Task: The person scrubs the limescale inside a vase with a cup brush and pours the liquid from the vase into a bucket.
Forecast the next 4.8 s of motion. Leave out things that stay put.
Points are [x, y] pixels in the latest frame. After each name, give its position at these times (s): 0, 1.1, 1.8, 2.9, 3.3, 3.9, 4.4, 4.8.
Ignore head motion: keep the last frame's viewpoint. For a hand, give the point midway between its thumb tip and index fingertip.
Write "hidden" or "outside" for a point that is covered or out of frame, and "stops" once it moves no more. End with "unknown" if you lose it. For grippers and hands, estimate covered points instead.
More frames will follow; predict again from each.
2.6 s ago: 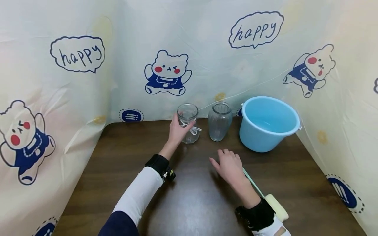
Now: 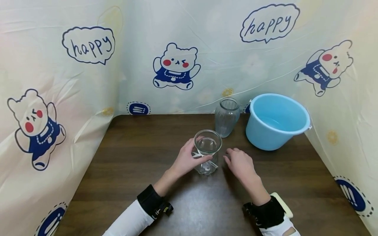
green-handled sponge cup brush: [271, 196] [263, 189] [264, 186] [250, 129] [238, 108] [217, 125] [214, 135] [213, 146]
left hand: [202, 148] [174, 152] [174, 152] [176, 155] [176, 156] [174, 157] [176, 156] [177, 154]
right hand: [221, 156] [240, 168] [242, 163] [248, 116] [242, 93] [217, 115] [213, 129] [214, 139]

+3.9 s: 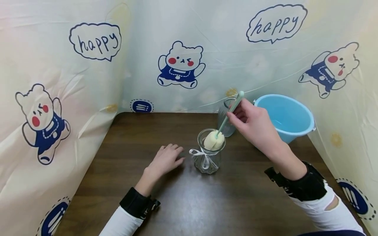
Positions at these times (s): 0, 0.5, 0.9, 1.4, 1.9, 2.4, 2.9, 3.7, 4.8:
green-handled sponge cup brush: [224, 123] [219, 134] [218, 145] [217, 142] [217, 142] [217, 142] [217, 142] [214, 142] [209, 144]
left hand: [177, 155] [179, 155] [180, 153] [179, 151] [179, 151] [185, 151] [198, 145] [206, 148] [207, 147]
right hand: [223, 114] [219, 128] [218, 138] [220, 143] [230, 150] [232, 151] [225, 136] [212, 132] [204, 130]

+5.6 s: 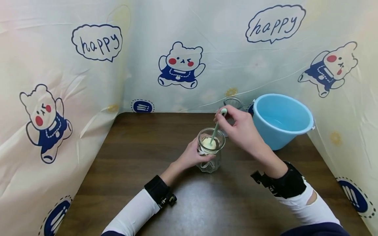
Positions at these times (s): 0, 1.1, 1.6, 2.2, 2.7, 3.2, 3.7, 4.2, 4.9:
green-handled sponge cup brush: [214, 132] [209, 139] [210, 135] [212, 133] [210, 139] [207, 143] [210, 138] [213, 134] [213, 134]
right hand: [211, 117] [204, 126] [205, 123] [206, 120] [203, 125] [200, 131] [203, 125] [206, 121] [204, 121]

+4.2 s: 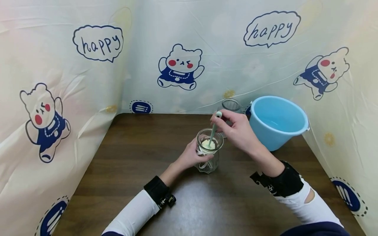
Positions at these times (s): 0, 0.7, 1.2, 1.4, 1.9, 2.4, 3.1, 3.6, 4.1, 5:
green-handled sponge cup brush: [213, 134] [212, 134] [213, 135] [213, 134] [212, 141] [211, 145] [211, 139] stops
right hand: [206, 121] [204, 121] [205, 124] [205, 124] [204, 130] [204, 135] [205, 132] [206, 128] stops

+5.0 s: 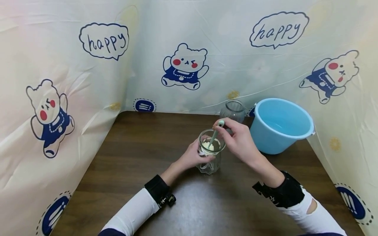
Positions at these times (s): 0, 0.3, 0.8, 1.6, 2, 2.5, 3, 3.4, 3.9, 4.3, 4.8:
green-handled sponge cup brush: [213, 137] [214, 138] [212, 139] [211, 144] [216, 137] [217, 136] [213, 145] [219, 134] [216, 138] [214, 144] [215, 140]

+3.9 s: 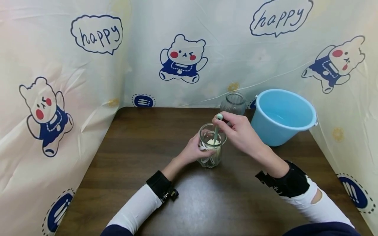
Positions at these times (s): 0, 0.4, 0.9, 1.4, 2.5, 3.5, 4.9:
green-handled sponge cup brush: [216, 134] [214, 139] [215, 135] [214, 138] [212, 141] [215, 131] [215, 130]
right hand: [208, 124] [206, 130] [208, 128] [205, 131] [205, 132] [210, 121] [213, 120]

